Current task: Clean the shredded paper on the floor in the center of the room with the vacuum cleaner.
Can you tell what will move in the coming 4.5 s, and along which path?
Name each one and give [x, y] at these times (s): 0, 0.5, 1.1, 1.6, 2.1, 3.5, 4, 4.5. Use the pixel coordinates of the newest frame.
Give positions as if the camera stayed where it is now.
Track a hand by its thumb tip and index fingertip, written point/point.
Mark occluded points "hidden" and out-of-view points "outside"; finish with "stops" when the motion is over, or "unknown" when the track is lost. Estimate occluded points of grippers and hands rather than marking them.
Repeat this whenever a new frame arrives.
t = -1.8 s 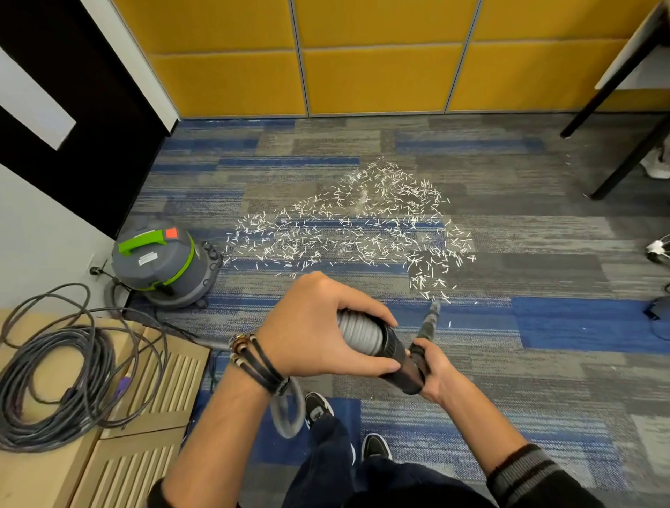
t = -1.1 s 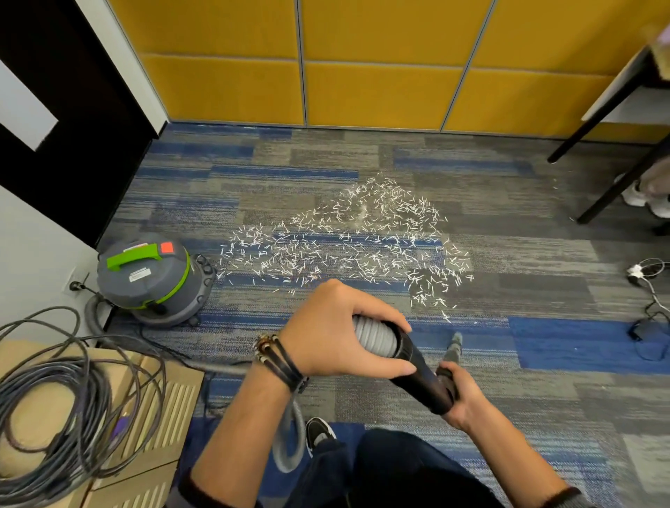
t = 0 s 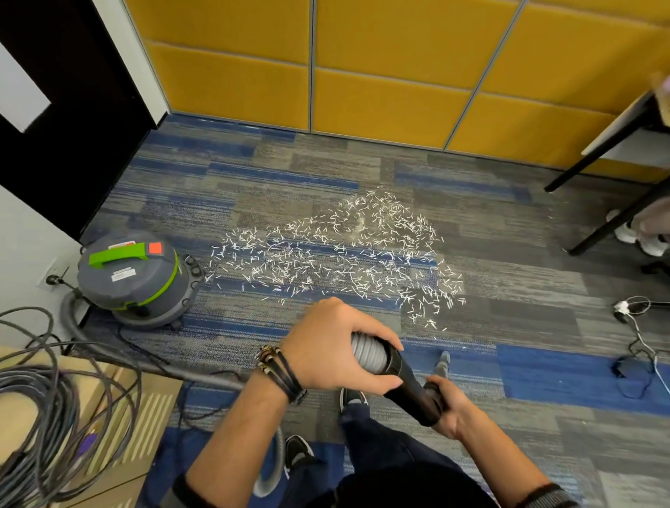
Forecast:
black vacuum wand with grey hose: [418, 401] [387, 359] [415, 380] [396, 357] [412, 351] [431, 363] [451, 345] [447, 333]
left hand: [398, 376]/[401, 347] [368, 349]/[372, 309] [393, 370]/[404, 335] [383, 353]/[392, 322] [405, 343]/[412, 308] [422, 339]/[421, 308] [455, 327]/[450, 301] [448, 309]/[439, 281]
right hand: [421, 379]/[411, 389] [399, 335]/[382, 349] [411, 360]/[410, 366] [386, 336]/[390, 340] [411, 323]/[406, 334] [429, 341]/[425, 348] [447, 326]/[445, 334] [437, 316]/[439, 322]

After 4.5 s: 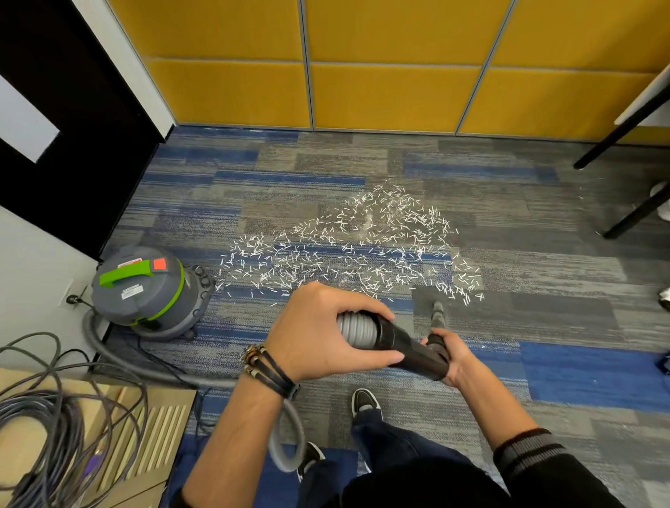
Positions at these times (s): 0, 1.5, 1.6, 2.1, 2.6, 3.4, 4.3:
black vacuum wand with grey hose: [425, 360] [420, 316] [419, 317] [448, 362] [469, 335] [432, 287] [455, 263]
left hand: [400, 352]/[393, 316] [413, 282]/[402, 260] [416, 285]/[404, 262] [442, 344]/[430, 311] [442, 338]/[444, 285] [415, 262]/[412, 234] [459, 222]/[443, 211]
right hand: [428, 331]/[429, 339] [427, 300]/[426, 307] [423, 300]/[423, 307] [444, 333]/[444, 341] [475, 314]/[477, 323] [441, 274]/[438, 282] [458, 255]/[456, 263]

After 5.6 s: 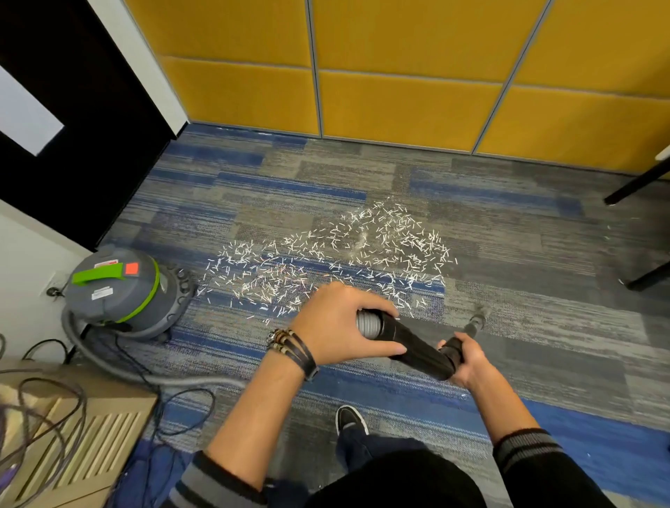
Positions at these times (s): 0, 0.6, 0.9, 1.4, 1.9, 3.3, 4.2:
black vacuum wand with grey hose: [429, 360] [399, 383] [413, 398] [315, 417] [251, 459] [141, 493] [105, 419]
left hand: [407, 348]/[399, 316] [358, 372]/[354, 338] [371, 385]/[368, 354] [250, 435]/[252, 387] outside/[152, 447] outside outside
right hand: [451, 335]/[449, 344] [422, 352]/[420, 361] [442, 371]/[438, 380] [355, 367]/[350, 379] [305, 388]/[297, 404] [220, 407]/[220, 418] [199, 363]/[192, 377]

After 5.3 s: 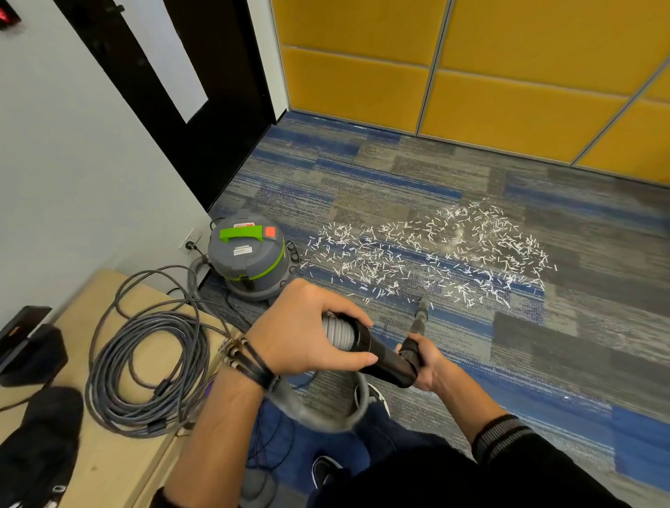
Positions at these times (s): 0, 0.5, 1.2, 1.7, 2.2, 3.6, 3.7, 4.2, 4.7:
black vacuum wand with grey hose: [394, 368] [392, 369] [396, 370] [383, 375] [372, 373] [351, 352] [358, 351] [381, 350] [385, 351]
left hand: [374, 354]/[373, 324] [362, 348]/[358, 319] [381, 359]/[381, 326] [361, 365]/[361, 326] [333, 365]/[334, 328] [336, 338]/[334, 305] [335, 336]/[330, 303] [351, 342]/[347, 315] [369, 333]/[365, 303]
right hand: [406, 335]/[400, 346] [413, 341]/[405, 353] [408, 338]/[401, 351] [387, 341]/[375, 354] [389, 342]/[382, 356] [353, 320]/[348, 336] [360, 319]/[356, 332] [388, 316]/[386, 324] [379, 320]/[372, 332]

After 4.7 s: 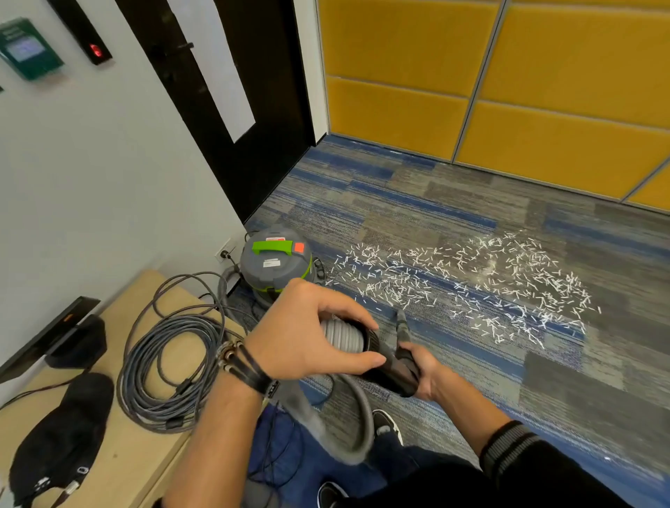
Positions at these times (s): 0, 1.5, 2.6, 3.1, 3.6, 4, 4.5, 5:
black vacuum wand with grey hose: [396, 376] [413, 367] [380, 364] [376, 347] [374, 314] [377, 284] [359, 289] [380, 272]
left hand: [376, 354]/[374, 324] [390, 343]/[386, 321] [353, 332]/[352, 309] [362, 316]/[357, 288] [381, 276]/[378, 251] [390, 254]/[380, 236] [366, 267]/[358, 232] [389, 228]/[383, 198]
right hand: [395, 345]/[388, 356] [424, 339]/[420, 351] [391, 338]/[384, 352] [376, 325]/[371, 337] [360, 302]/[355, 316] [356, 278]/[354, 292] [349, 285]/[348, 294] [362, 277]/[356, 289]

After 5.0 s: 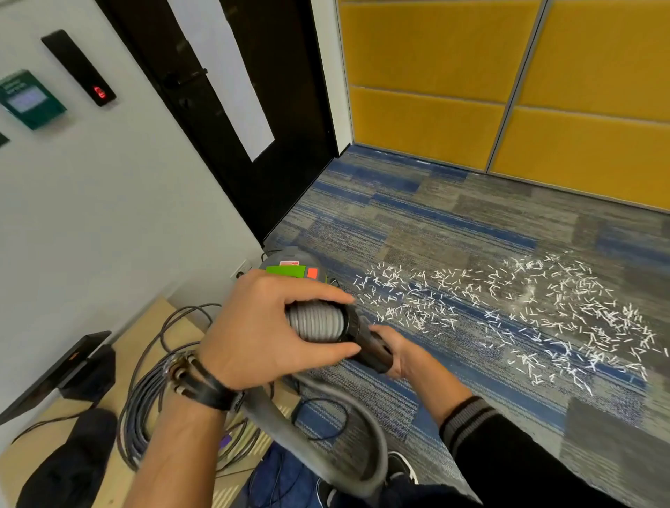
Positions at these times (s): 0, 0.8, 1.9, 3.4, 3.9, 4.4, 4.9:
black vacuum wand with grey hose: [373, 352] [400, 367] [372, 440] [398, 434] [417, 416] [396, 388] [418, 373]
left hand: [357, 349]/[356, 299] [401, 359]/[390, 311] [326, 490]/[328, 426] [343, 446]/[348, 396] [357, 423]/[364, 377] [355, 385]/[356, 351] [381, 363]/[381, 329]
right hand: [363, 334]/[356, 348] [378, 344]/[369, 354] [372, 385]/[367, 399] [415, 384]/[406, 399] [426, 373]/[419, 386] [413, 353]/[408, 364] [427, 345]/[423, 357]

